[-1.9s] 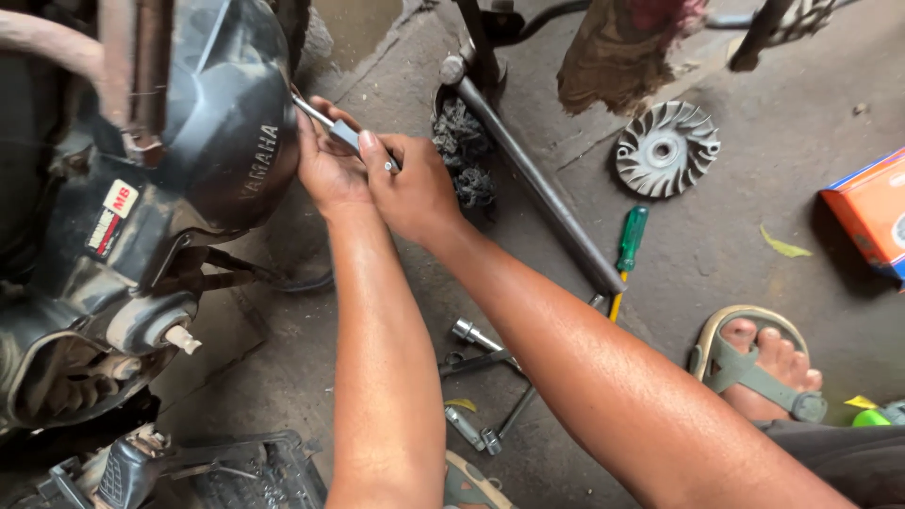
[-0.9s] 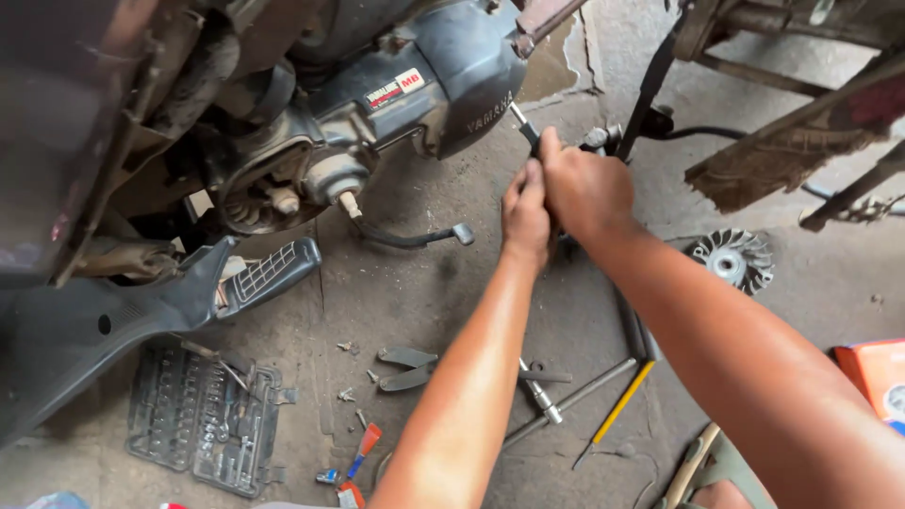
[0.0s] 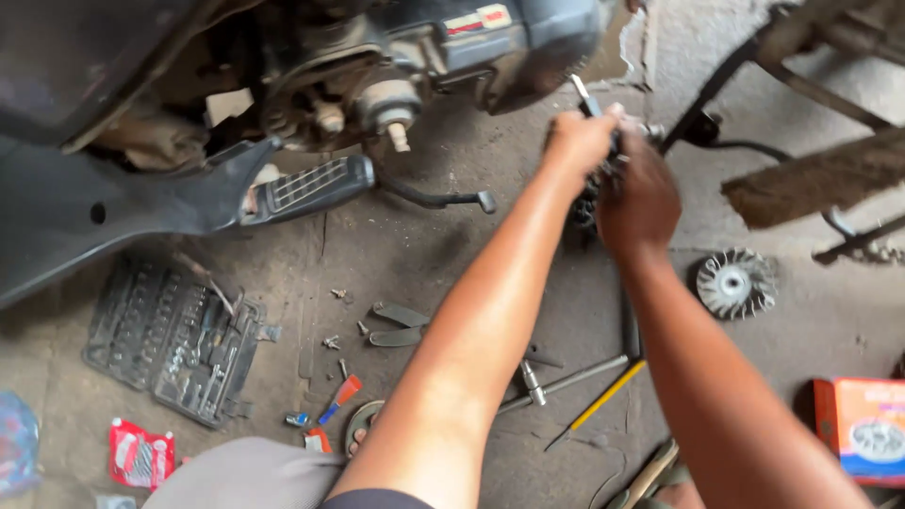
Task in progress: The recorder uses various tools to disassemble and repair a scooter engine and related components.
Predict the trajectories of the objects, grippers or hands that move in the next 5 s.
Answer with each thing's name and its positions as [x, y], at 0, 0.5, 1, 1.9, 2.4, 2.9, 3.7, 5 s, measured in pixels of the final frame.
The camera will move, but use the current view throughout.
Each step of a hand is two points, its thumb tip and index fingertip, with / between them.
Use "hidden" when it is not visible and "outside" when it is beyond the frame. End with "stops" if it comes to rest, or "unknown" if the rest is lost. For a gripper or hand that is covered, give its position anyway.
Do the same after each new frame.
T-handle socket driver with dark grip: [591, 109] [612, 126] [602, 128] [600, 112] [594, 118] [597, 130] [605, 129] [585, 123]
left hand: [627, 104]/[613, 130] [625, 110]/[624, 130] [612, 96]/[622, 107] [616, 95]/[624, 103] [612, 102]/[619, 105] [612, 104]/[606, 93] [611, 90]/[615, 81] [579, 71]/[578, 60]
right hand: [617, 184]/[647, 144] [613, 156]/[605, 147] [630, 178]/[606, 186] [601, 148]/[597, 150] [618, 140]/[614, 135] [571, 177]/[587, 154] [623, 182]/[612, 184] [592, 213]/[586, 182]

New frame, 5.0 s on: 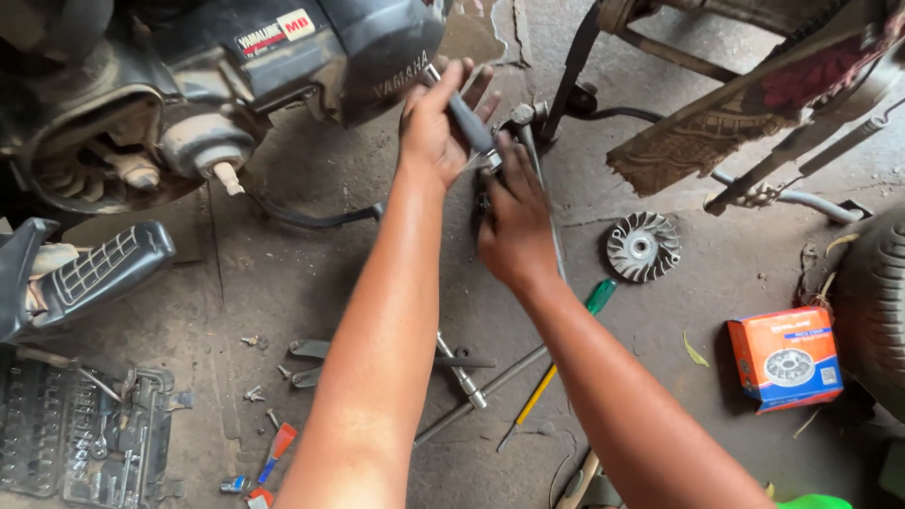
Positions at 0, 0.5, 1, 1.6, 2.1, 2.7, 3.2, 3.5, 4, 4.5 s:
T-handle socket driver with dark grip: [470, 123] [467, 157] [492, 331] [515, 392] [514, 385] [514, 380] [507, 334] [551, 112] [566, 70] [580, 70]
small metal bolt: hidden hidden hidden hidden [532, 14] outside hidden hidden hidden hidden
left hand: [452, 72]/[450, 61] [453, 93]/[475, 94] [514, 265]/[517, 281] [536, 366]/[536, 377] [538, 366]/[534, 379] [536, 366]/[532, 380] [522, 261]/[519, 286] [537, 34]/[548, 45] outside/[551, 3] [586, 33]/[578, 45]
right hand: [497, 211]/[483, 182] [526, 73]/[518, 66] [481, 58]/[472, 55] [476, 60]/[475, 60] [531, 24]/[531, 16] outside [534, 34]/[523, 44] [601, 132]/[578, 122] [585, 104]/[603, 76] [610, 122]/[663, 99]

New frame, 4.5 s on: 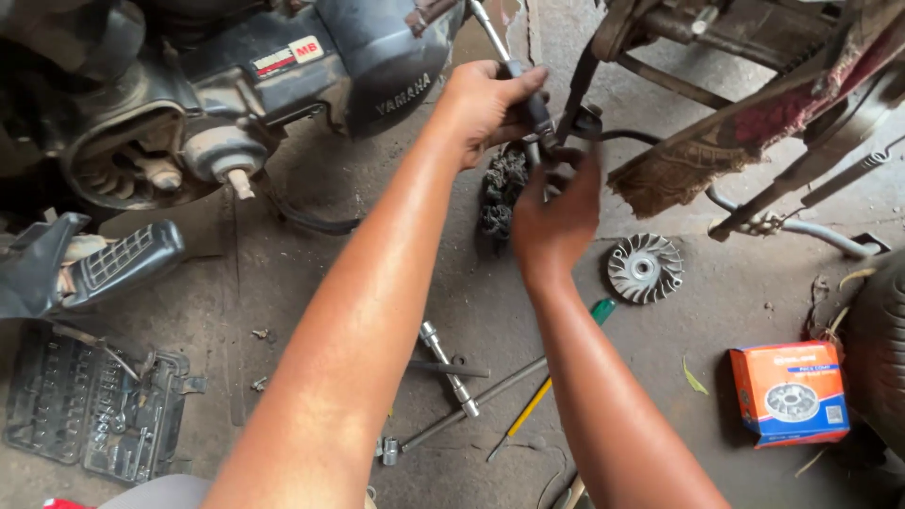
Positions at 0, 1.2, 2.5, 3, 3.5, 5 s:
left hand: [538, 66]/[536, 76] [540, 49]/[540, 79] [527, 57]/[529, 66] [525, 67]/[526, 79] [531, 56]/[537, 75] [531, 59]/[533, 56]
right hand: [554, 154]/[609, 133] [504, 127]/[550, 114] [569, 112]/[539, 128] [580, 117]/[586, 124] [553, 124]/[544, 147] [572, 118]/[545, 132]

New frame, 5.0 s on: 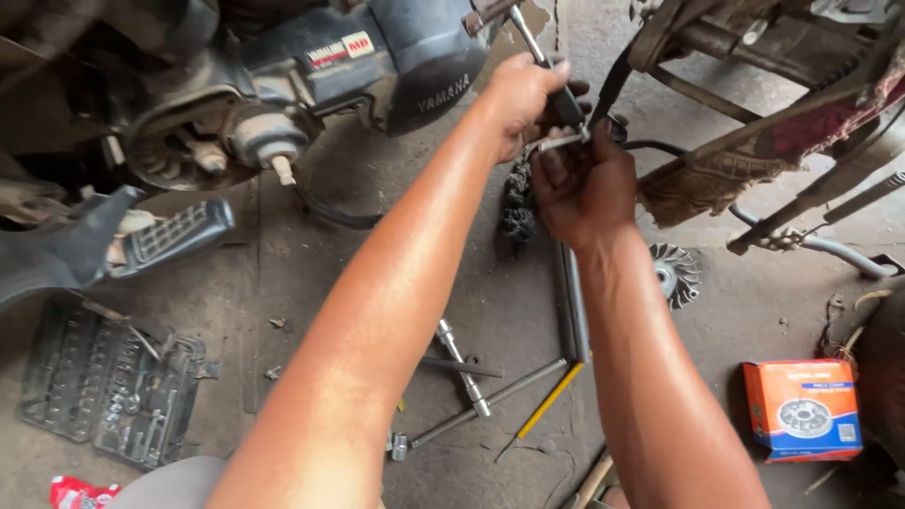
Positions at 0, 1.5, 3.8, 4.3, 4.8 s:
left hand: [571, 69]/[572, 67] [568, 76]/[562, 79] [573, 81]/[567, 77] [571, 79]/[563, 84] [567, 68]/[572, 83]
right hand: [611, 129]/[581, 142] [578, 141]/[595, 146] [575, 149]/[594, 146] [590, 152]/[576, 147] [580, 87]/[567, 115]

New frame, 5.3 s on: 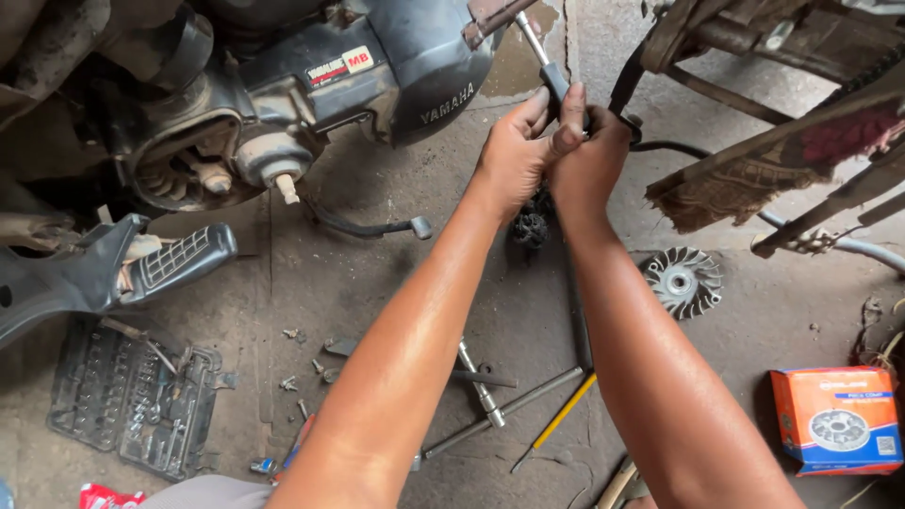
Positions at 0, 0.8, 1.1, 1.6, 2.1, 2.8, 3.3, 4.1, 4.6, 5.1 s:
T-handle socket driver with dark grip: [560, 88] [561, 93] [553, 96] [343, 199] [278, 205] [255, 205] [261, 202] [248, 221] [219, 224] [278, 208]
left hand: [577, 126]/[579, 90] [619, 116]/[573, 115] [592, 119]/[575, 105] [321, 141]/[374, 135] [241, 153]/[289, 114] [227, 169]/[269, 153] [229, 166]/[282, 161] [191, 181]/[250, 150] [150, 159]/[217, 160] [194, 193]/[256, 149]
right hand: [573, 85]/[565, 128] [585, 87]/[577, 147] [579, 98]/[572, 148] [328, 225]/[359, 183] [255, 234]/[263, 193] [231, 230]/[237, 195] [282, 285]/[293, 259] [333, 256]/[363, 242] [229, 312]/[236, 274] [345, 245]/[353, 260]

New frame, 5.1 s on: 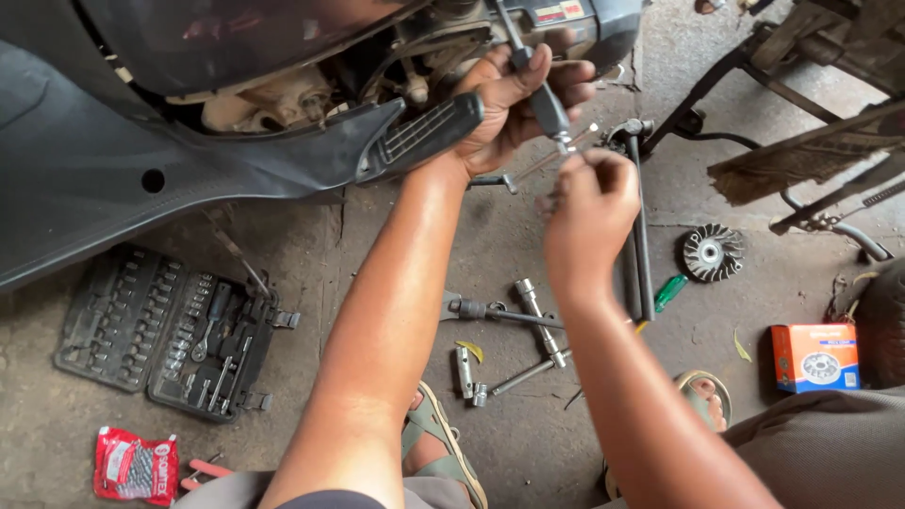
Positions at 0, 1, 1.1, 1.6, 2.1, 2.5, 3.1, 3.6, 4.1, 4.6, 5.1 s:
T-handle socket driver with dark grip: [544, 102] [528, 111] [532, 111] [533, 108] [542, 94] [539, 98] [553, 90] [546, 111] [558, 101] [539, 105] [539, 107]
left hand: [536, 61]/[566, 43] [539, 49]/[539, 64] [540, 48]/[539, 63] [528, 43]/[547, 34] [528, 40]/[553, 29] [523, 39]/[546, 28] [531, 32]/[556, 20] [522, 46]/[545, 25] [519, 48]/[553, 23] [516, 43]/[546, 30] [510, 44]/[540, 35]
right hand: [574, 149]/[563, 167] [591, 101]/[579, 108] [593, 108]/[591, 103] [561, 141]/[537, 173] [582, 125]/[551, 159] [585, 125]/[590, 133] [593, 130]/[554, 159] [580, 153]/[597, 143] [575, 140]/[555, 162] [578, 144]/[581, 147] [559, 138]/[568, 142]

